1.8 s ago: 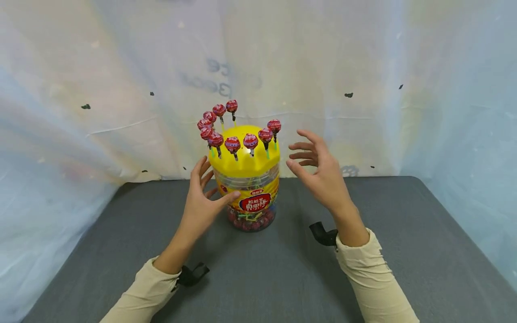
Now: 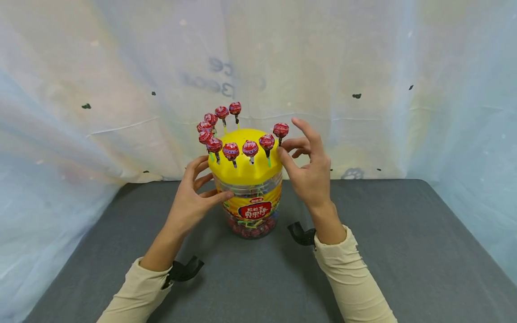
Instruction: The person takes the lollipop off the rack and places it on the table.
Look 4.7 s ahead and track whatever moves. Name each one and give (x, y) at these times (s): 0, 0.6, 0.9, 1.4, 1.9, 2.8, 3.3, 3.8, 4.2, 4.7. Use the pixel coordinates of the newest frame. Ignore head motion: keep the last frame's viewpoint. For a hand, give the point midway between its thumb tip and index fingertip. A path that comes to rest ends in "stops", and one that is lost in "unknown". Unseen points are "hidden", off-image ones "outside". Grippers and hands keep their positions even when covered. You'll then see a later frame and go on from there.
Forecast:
red lollipop with green stick: (280, 135) (300, 127) (305, 129) (304, 132) (297, 144) (311, 165) (306, 168) (307, 174) (304, 178) (302, 182)
right hand: (282, 136) (301, 128) (303, 129) (301, 134) (293, 145) (307, 165) (302, 168) (302, 174) (300, 178) (297, 183)

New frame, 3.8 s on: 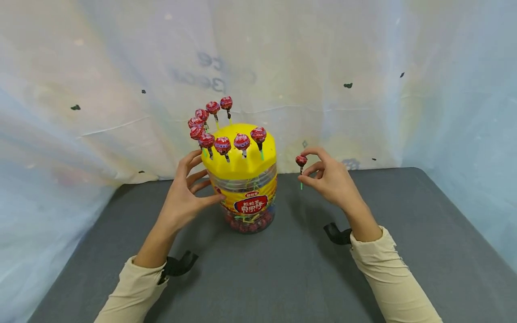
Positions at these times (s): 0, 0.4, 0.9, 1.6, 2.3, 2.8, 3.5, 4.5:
red lollipop with green stick: (301, 167) (299, 172) (297, 176) (292, 190) (293, 200) (295, 200) (293, 198) (288, 205)
right hand: (297, 167) (295, 172) (293, 177) (287, 190) (289, 200) (291, 200) (289, 198) (271, 174)

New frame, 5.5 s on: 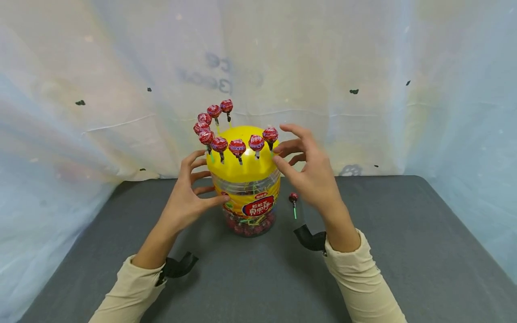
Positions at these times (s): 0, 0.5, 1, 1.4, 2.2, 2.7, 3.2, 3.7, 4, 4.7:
red lollipop with green stick: (271, 141) (272, 139) (275, 137) (278, 137) (285, 147) (293, 163) (300, 163) (301, 166) (303, 166) (307, 171)
right hand: (274, 144) (273, 138) (274, 137) (276, 138) (281, 147) (289, 163) (296, 164) (298, 165) (299, 166) (303, 171)

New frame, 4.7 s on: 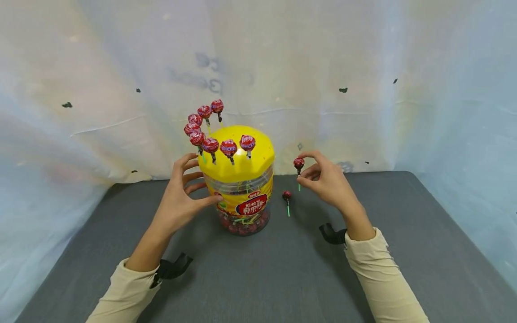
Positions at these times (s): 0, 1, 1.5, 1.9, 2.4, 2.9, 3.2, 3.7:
red lollipop with green stick: (299, 170) (300, 186) (300, 193) (299, 197) (298, 197) (299, 198) (300, 204) (300, 204)
right hand: (295, 169) (297, 186) (297, 194) (296, 197) (295, 197) (296, 196) (287, 179) (275, 181)

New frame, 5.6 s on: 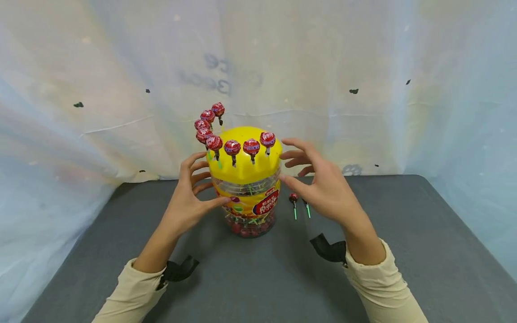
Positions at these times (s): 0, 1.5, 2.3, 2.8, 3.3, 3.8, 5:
red lollipop with yellow stick: (267, 144) (269, 144) (273, 140) (284, 139) (284, 148) (294, 169) (312, 177)
right hand: (278, 161) (267, 145) (272, 142) (282, 139) (280, 150) (291, 169) (308, 178)

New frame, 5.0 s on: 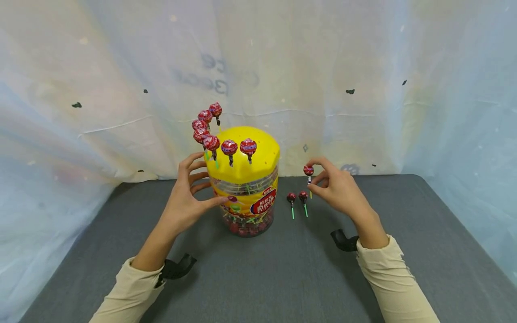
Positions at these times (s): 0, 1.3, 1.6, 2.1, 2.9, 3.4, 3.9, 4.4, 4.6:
red lollipop with yellow stick: (309, 177) (314, 197) stops
right hand: (305, 177) (311, 196) stops

